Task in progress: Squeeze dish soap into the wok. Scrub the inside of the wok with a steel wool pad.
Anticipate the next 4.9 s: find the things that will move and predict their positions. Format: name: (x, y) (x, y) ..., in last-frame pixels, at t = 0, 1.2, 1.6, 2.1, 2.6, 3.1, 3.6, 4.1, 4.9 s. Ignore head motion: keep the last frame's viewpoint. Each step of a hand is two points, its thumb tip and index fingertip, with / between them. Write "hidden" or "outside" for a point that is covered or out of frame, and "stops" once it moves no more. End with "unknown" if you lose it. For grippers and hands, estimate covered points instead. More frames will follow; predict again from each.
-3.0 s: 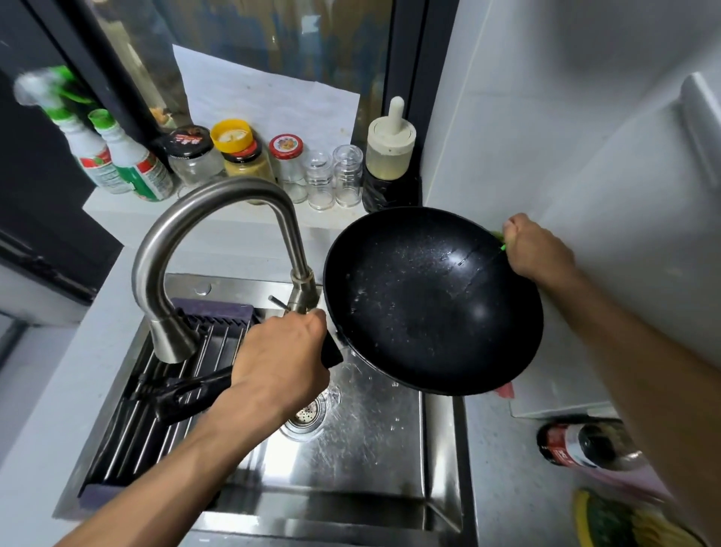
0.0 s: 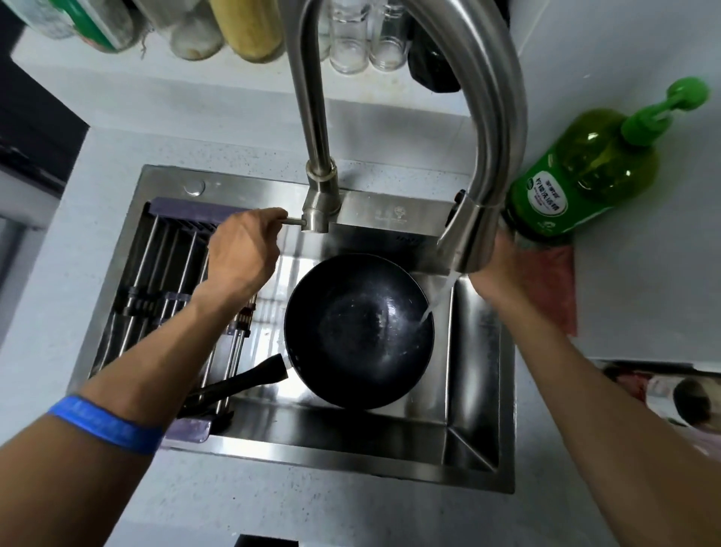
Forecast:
steel wool pad: hidden (389, 321) (344, 337) (377, 336) (369, 306) (333, 327) (371, 341) (378, 307) (333, 287)
steel gooseneck faucet with lever: (321, 169) (328, 193) stops
left hand: (276, 220)/(283, 220) (292, 374)/(280, 359) (294, 373)/(280, 359) (297, 371)/(281, 356) (294, 372)/(280, 357) (299, 372)/(283, 355) (288, 376)/(284, 359) stops
right hand: (457, 252)/(458, 228) (347, 352)/(368, 329) (329, 353)/(339, 327) (347, 353)/(363, 325) (349, 339)/(360, 317) (326, 350)/(336, 322) (340, 350)/(342, 329) (353, 326)/(362, 303) (321, 313)/(331, 288)

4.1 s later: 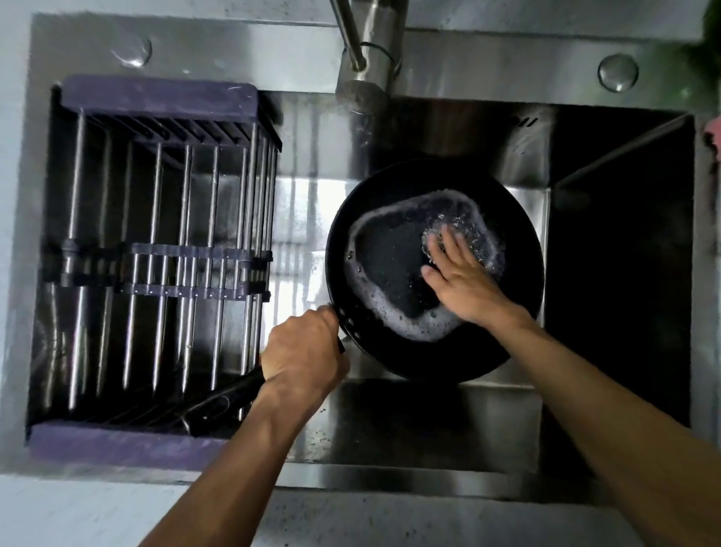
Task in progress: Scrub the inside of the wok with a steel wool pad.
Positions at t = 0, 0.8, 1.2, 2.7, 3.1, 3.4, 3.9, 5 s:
steel wool pad: (447, 240) (381, 215) (453, 223) (409, 347) (422, 245) (454, 244) (392, 247) (399, 212)
right hand: (413, 271)/(420, 237) (367, 255)/(376, 218) (404, 240)/(426, 206) (409, 360)/(406, 336) (400, 295)/(405, 261) (414, 274)/(426, 244) (399, 276)/(403, 244) (397, 251)/(404, 209)

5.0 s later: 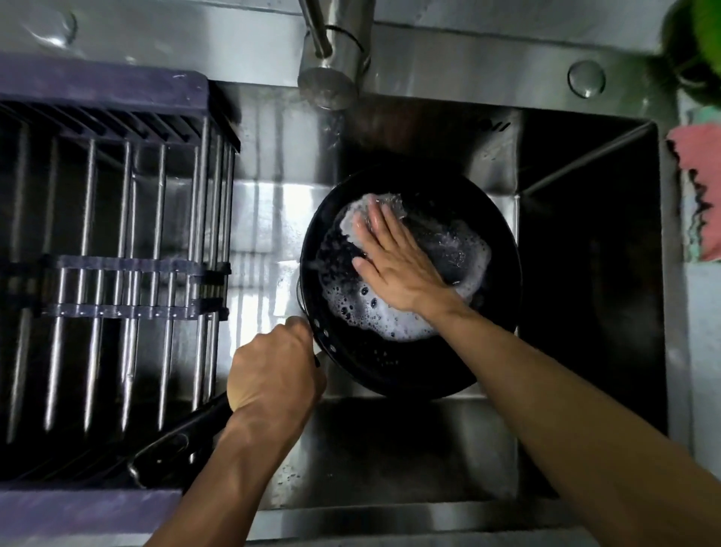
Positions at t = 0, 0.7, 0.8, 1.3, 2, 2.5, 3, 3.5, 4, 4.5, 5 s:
steel wool pad: (372, 219) (421, 346) (363, 295) (418, 306) (367, 255) (405, 303) (354, 208) (386, 205) (464, 302) (375, 347) (378, 293)
right hand: (370, 260)/(376, 215) (376, 356)/(381, 324) (361, 332)/(362, 293) (365, 328)/(368, 294) (362, 288)/(360, 257) (367, 321)/(361, 289) (324, 226)/(340, 200) (386, 243)/(393, 201) (438, 339)/(449, 310) (389, 367)/(383, 350) (349, 320)/(356, 281)

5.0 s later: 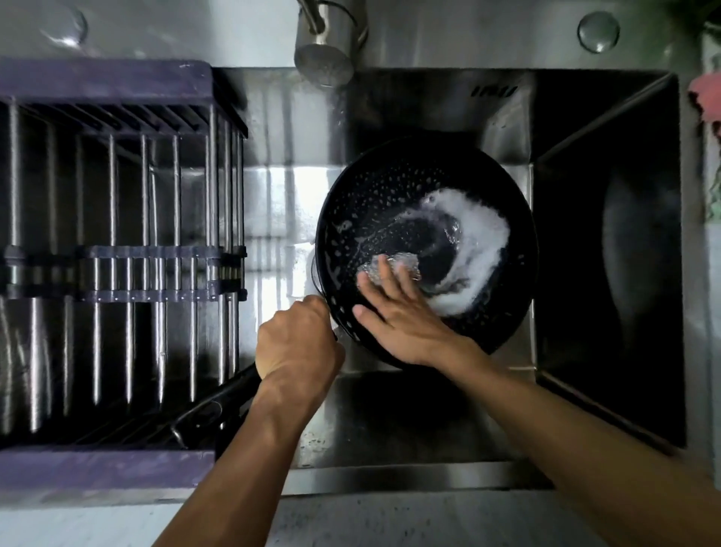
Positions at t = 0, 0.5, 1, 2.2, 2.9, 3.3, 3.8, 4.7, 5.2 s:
steel wool pad: (390, 271) (440, 240) (398, 238) (374, 307) (428, 312) (402, 335) (427, 323) (425, 332) (457, 289)
right hand: (363, 298)/(368, 260) (396, 283)/(396, 256) (377, 269)/(370, 242) (353, 321)/(349, 301) (396, 339)/(394, 329) (404, 349)/(399, 334) (409, 346)/(407, 341) (432, 333)/(433, 329) (446, 318)/(446, 293)

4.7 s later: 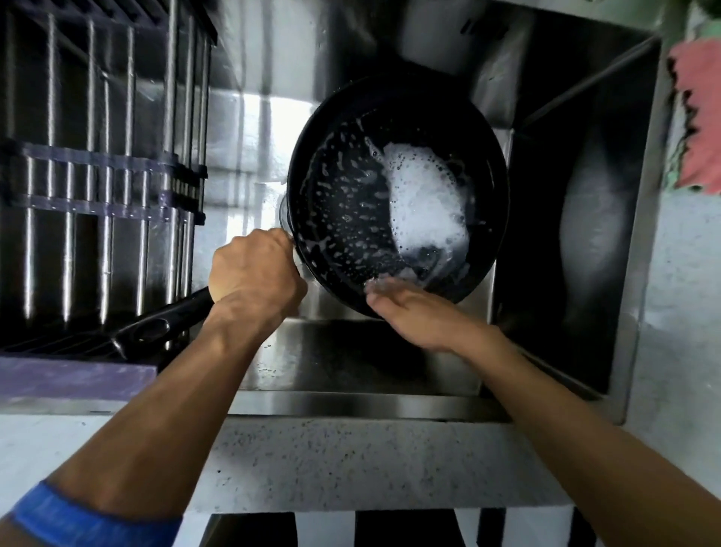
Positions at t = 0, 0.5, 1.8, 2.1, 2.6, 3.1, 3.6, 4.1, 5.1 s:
black wok: (398, 195) (398, 201) (398, 201) (399, 201) (400, 204) stops
steel wool pad: (389, 283) (425, 245) (480, 183) (457, 197) (412, 179) (383, 124) (370, 121) (321, 141) (340, 203)
right hand: (395, 283)/(397, 282) (411, 272)/(414, 250) (438, 237)/(449, 204) (433, 215)/(446, 191) (378, 182)/(397, 158) (348, 148)/(380, 117) (352, 141)/(384, 110) (301, 151)/(322, 122) (336, 235)/(331, 210)

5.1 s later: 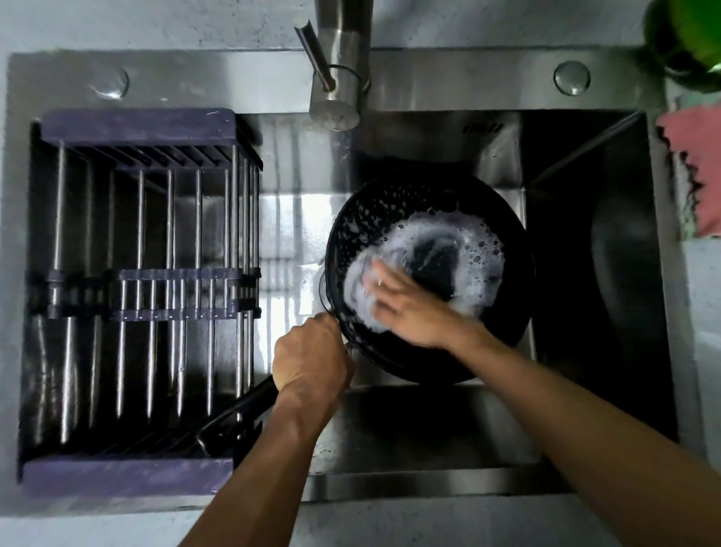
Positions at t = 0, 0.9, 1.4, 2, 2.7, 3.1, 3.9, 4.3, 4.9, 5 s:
steel wool pad: (373, 276) (427, 239) (429, 290) (391, 242) (408, 294) (387, 215) (368, 240) (409, 326) (365, 294) (386, 221)
right hand: (372, 307)/(364, 282) (410, 279)/(402, 248) (402, 327)/(390, 295) (378, 270)/(366, 242) (379, 312)/(364, 285) (378, 245)/(384, 217) (366, 273)/(354, 240) (378, 342)/(371, 324) (359, 311)/(348, 290) (373, 256)/(363, 227)

